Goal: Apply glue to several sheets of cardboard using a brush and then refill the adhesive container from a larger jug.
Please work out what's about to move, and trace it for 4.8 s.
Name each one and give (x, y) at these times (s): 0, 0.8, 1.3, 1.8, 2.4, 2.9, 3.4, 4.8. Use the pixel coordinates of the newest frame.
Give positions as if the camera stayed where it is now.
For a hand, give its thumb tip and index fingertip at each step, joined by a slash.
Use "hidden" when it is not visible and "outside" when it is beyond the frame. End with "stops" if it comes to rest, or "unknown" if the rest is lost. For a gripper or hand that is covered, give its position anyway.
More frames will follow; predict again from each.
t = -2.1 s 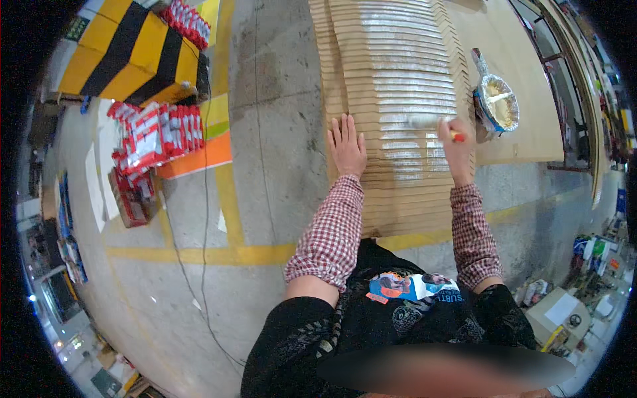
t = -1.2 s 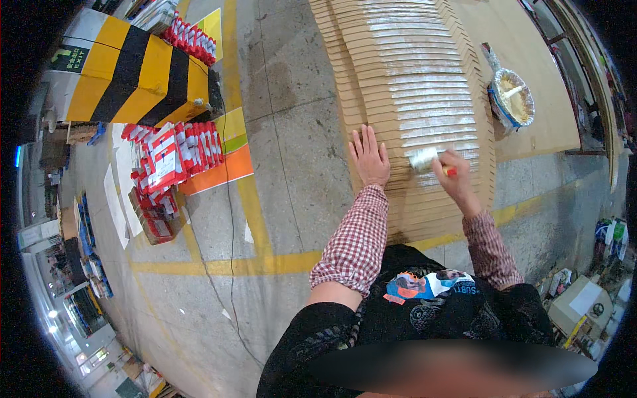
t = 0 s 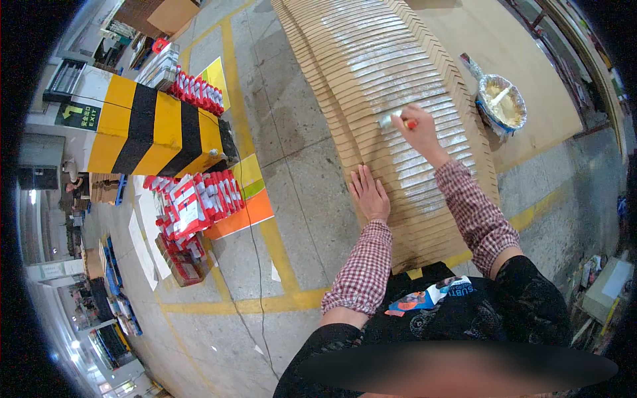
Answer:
paintbrush with red-tipped wooden handle: (396, 120) (463, 125) (503, 118) (500, 98) (516, 98) (499, 158) (441, 215) (425, 201)
right hand: (396, 118)/(405, 122) (467, 117)/(467, 121) (513, 117)/(511, 121) (505, 89)/(508, 90) (524, 91)/(523, 91) (513, 158)/(512, 158) (443, 219)/(450, 220) (428, 202)/(430, 205)

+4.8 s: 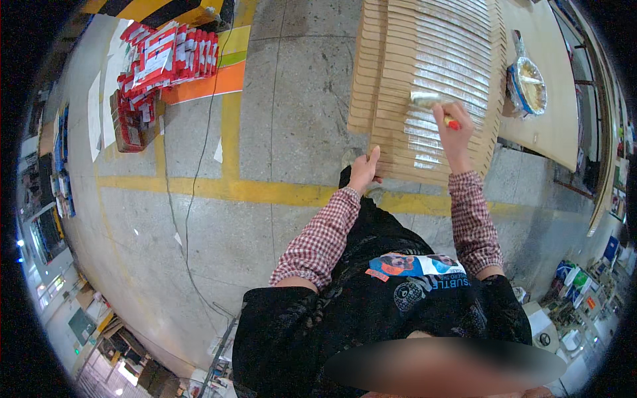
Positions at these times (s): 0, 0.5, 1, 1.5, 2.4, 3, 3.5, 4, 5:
paintbrush with red-tipped wooden handle: (436, 105) (432, 156) (420, 199) (457, 156) (511, 143) (481, 158) (472, 192) (471, 201) (445, 209)
left hand: (376, 147)/(378, 162) (375, 145)/(380, 158) (372, 144)/(378, 156) (372, 147)/(375, 159) (370, 145)/(368, 157) (366, 147)/(365, 159) (364, 145)/(363, 157) (365, 142)/(364, 155) (364, 140)/(362, 154)
right hand: (439, 108)/(440, 112) (433, 165)/(437, 168) (424, 199)/(430, 207) (464, 154)/(464, 160) (526, 153)/(523, 146) (487, 158)/(483, 157) (478, 193)/(472, 192) (476, 202)/(471, 201) (447, 206)/(446, 208)

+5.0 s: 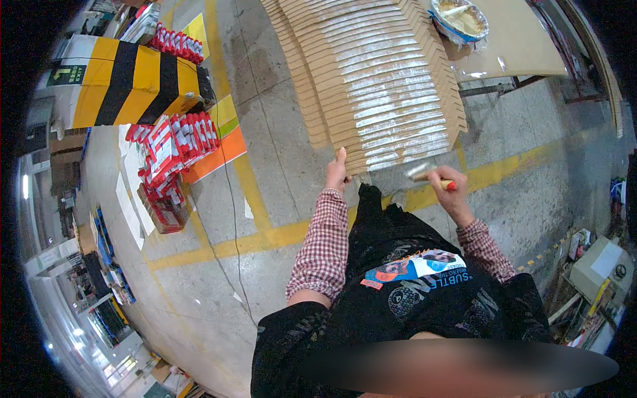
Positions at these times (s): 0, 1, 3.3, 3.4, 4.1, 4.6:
paintbrush with red-tipped wooden handle: (431, 176) (401, 104) (426, 56) (425, 53) (462, 22) (463, 10)
right hand: (431, 172)/(433, 175) (401, 97)/(405, 102) (422, 38)/(424, 43) (425, 39)/(426, 43) (465, 11)/(469, 14) (472, 3)/(472, 6)

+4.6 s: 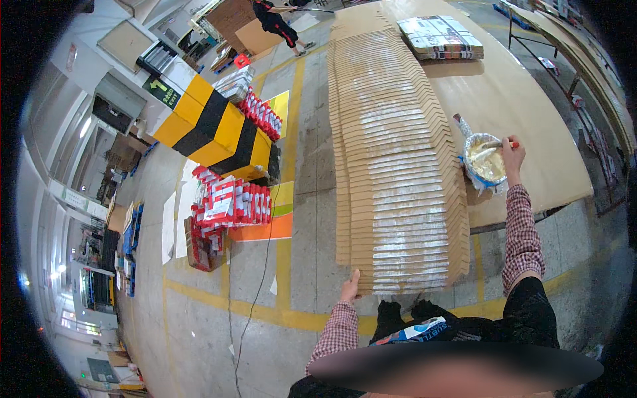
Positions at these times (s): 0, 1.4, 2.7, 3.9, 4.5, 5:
paintbrush with red-tipped wooden handle: (495, 145) (413, 292) (441, 288) (408, 288) (443, 244) (432, 216)
left hand: (358, 268)/(363, 278) (365, 260)/(370, 268) (365, 259)/(372, 268) (368, 261)/(377, 269) (363, 261)/(370, 270) (360, 262)/(365, 271)
right hand: (503, 137)/(503, 140) (418, 281)/(421, 286) (447, 282)/(448, 290) (414, 281)/(418, 288) (445, 234)/(450, 242) (432, 203)/(438, 211)

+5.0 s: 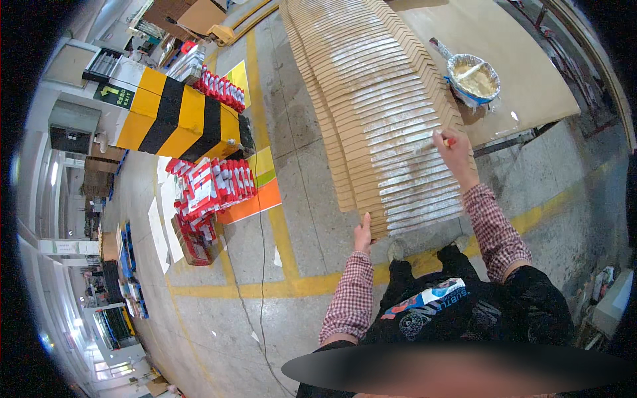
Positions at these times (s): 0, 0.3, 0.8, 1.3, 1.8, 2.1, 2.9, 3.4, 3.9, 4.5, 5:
paintbrush with red-tipped wooden handle: (438, 145) (434, 143) (581, 166) (588, 149) (569, 72) (498, 33) (424, 64) (430, 71) (425, 75) (443, 65) (554, 43)
plastic-lined glue pot with handle: (474, 79) (474, 79) (474, 79) (458, 88) (486, 84) (499, 73) (501, 61) (503, 64) (498, 68) (505, 70) (497, 73)
left hand: (368, 212)/(374, 221) (354, 219)/(353, 225) (452, 91)/(451, 87) (446, 55)/(443, 54) (456, 78)/(453, 76) (498, 92)/(488, 91) (509, 99)/(504, 101) (511, 104)/(507, 102) (508, 103)/(503, 100) (509, 99)/(499, 89) (500, 100)/(499, 104)
right hand: (434, 132)/(442, 138) (439, 137)/(445, 141) (591, 173)/(586, 172) (607, 165)/(603, 159) (586, 79)/(581, 74) (514, 31)/(508, 29) (430, 64)/(426, 60) (438, 71)/(434, 67) (440, 71)/(436, 66) (457, 73)/(452, 65) (568, 59)/(566, 53)

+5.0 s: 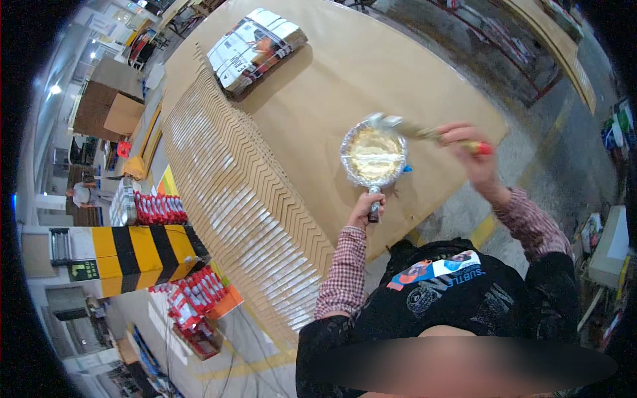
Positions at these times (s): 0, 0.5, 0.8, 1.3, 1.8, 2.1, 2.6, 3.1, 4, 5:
paintbrush with red-tipped wooden handle: (426, 133) (584, 229) (596, 236) (612, 235) (627, 222) hidden hidden hidden hidden hidden
plastic-lined glue pot with handle: (374, 155) (441, 162) (540, 163) (583, 161) (606, 158) (616, 147) (618, 123) hidden hidden hidden
left hand: (383, 194)/(384, 196) (449, 197)/(446, 199) (532, 193)/(529, 196) (577, 176)/(573, 183) (603, 172)/(602, 172) (616, 161)/(614, 162) (619, 137)/(618, 138) unknown
right hand: (455, 152)/(450, 142) (589, 247)/(588, 240) (598, 256)/(597, 251) (615, 252)/(615, 248) (630, 231)/(629, 230) unknown

